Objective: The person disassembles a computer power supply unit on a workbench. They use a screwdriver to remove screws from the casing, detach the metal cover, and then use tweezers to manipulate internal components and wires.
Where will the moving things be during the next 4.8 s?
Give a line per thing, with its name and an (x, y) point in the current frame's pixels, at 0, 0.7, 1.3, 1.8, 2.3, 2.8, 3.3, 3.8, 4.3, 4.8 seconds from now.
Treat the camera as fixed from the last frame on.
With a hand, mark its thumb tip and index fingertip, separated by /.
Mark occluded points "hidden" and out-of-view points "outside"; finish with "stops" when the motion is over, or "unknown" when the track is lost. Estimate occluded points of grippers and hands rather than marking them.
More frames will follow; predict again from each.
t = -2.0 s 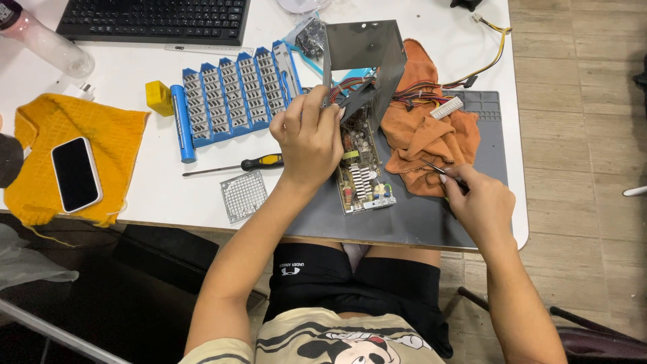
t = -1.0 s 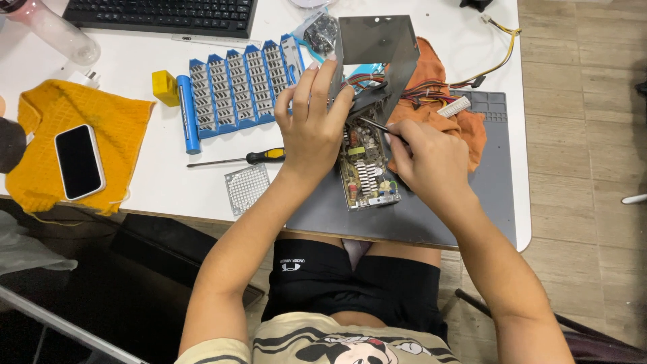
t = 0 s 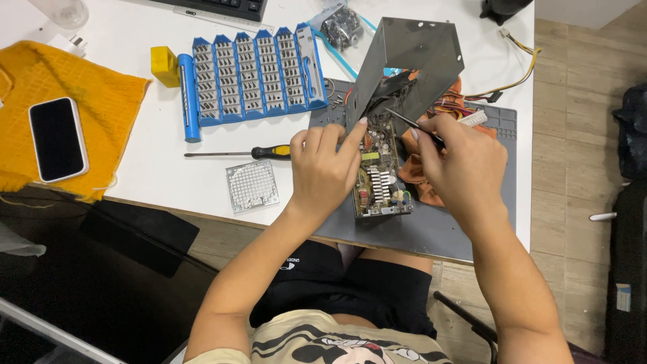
metal tweezers with black grip: (414, 125) (408, 164) (408, 163) (403, 168) (397, 165) (397, 162) (397, 159) (402, 162) (404, 163) (406, 158)
left hand: (352, 140)/(362, 125) (305, 188)/(313, 180) (304, 188)/(311, 180) stops
right hand: (420, 133)/(424, 128) (410, 165)/(414, 162) (408, 169)/(414, 163) (415, 179)/(408, 174) (415, 183)/(401, 174) (414, 184)/(402, 175) (409, 175)/(398, 165) (406, 170)/(406, 161) (411, 171)/(408, 166) (416, 168)/(414, 166)

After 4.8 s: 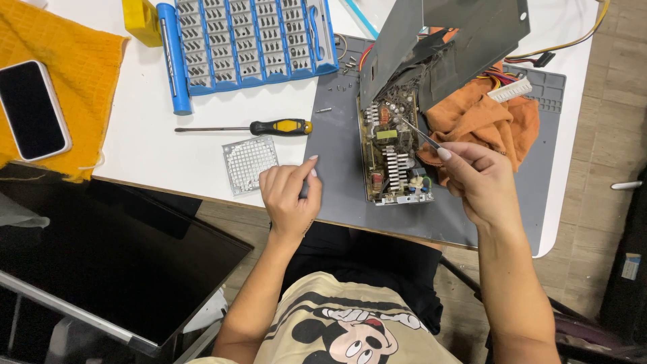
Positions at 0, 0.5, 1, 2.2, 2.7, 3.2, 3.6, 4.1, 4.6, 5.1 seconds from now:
metal tweezers with black grip: (430, 140) (451, 140) (479, 149) hidden hidden (631, 212) (642, 187) (641, 199) (632, 189) (638, 184)
right hand: (441, 152)/(437, 148) (465, 153)/(456, 149) (496, 167)/(490, 160) unknown

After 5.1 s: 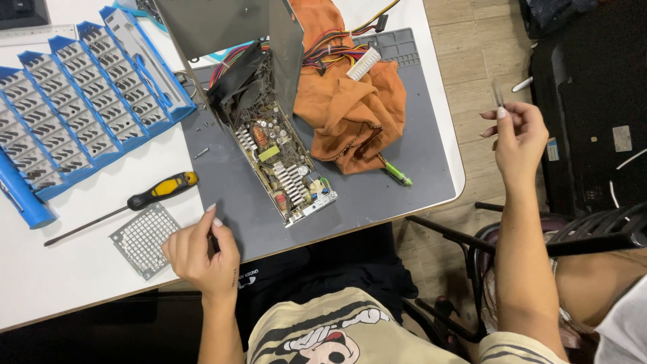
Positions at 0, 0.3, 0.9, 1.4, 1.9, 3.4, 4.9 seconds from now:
metal tweezers with black grip: (499, 103) (478, 135) (478, 142) (481, 124) (476, 117) (486, 151) (363, 146)
orange cloth: (350, 109) (350, 109) (350, 109) (350, 109) (350, 109) (367, 116) (361, 120)
left hand: (209, 219)/(213, 210) (205, 222)/(212, 211) (207, 222)/(213, 213) (209, 223)/(215, 213) (350, 239)/(359, 230) (426, 198)/(435, 175) (205, 226)/(210, 217)
right hand: (503, 111)/(503, 111) (482, 136)/(478, 140) (481, 145)/(482, 150) (484, 129)/(483, 128) (477, 121)/(480, 119) (485, 156)/(486, 147) (399, 147)/(397, 159)

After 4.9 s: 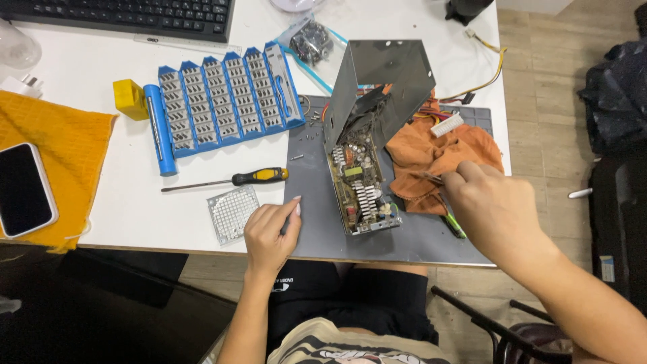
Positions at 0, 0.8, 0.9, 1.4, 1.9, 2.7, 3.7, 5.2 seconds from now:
metal tweezers with black grip: (439, 180) (435, 176) (444, 172) (481, 176) (464, 195) (432, 187) stops
black and yellow screwdriver: (231, 180) (231, 180) (231, 180) (231, 180) (231, 182) (397, 269) (412, 185) (415, 186)
left hand: (294, 207)/(300, 201) (288, 205)/(294, 198) (288, 204)/(294, 199) (281, 201)/(286, 196) (274, 185)/(271, 163) (444, 330)/(461, 327) (292, 206)/(297, 206) (294, 208)/(300, 210)
right hand: (468, 191)/(465, 200) (447, 183)/(448, 188) (458, 179)/(458, 179) (486, 180)/(488, 181) (469, 209)/(469, 197) (415, 309)/(393, 274) (398, 193)/(420, 185) (408, 189)/(423, 180)

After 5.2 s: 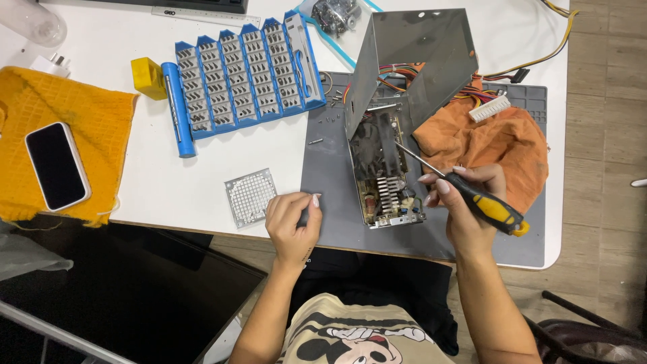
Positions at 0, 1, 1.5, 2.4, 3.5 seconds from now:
black and yellow screwdriver: (448, 179) (444, 208) (453, 208) (427, 224) (465, 212)
black cooling fan: (374, 147) (365, 146) (363, 148) (345, 175) (387, 111)
left hand: (312, 196)/(318, 198) (380, 177)/(360, 171) (372, 175)/(354, 170) (342, 200)/(334, 191) (396, 128)/(379, 124)
right hand: (439, 182)/(457, 173) (433, 215)/(449, 203) (440, 214)/(460, 204) (413, 234)/(433, 219) (444, 217)/(470, 211)

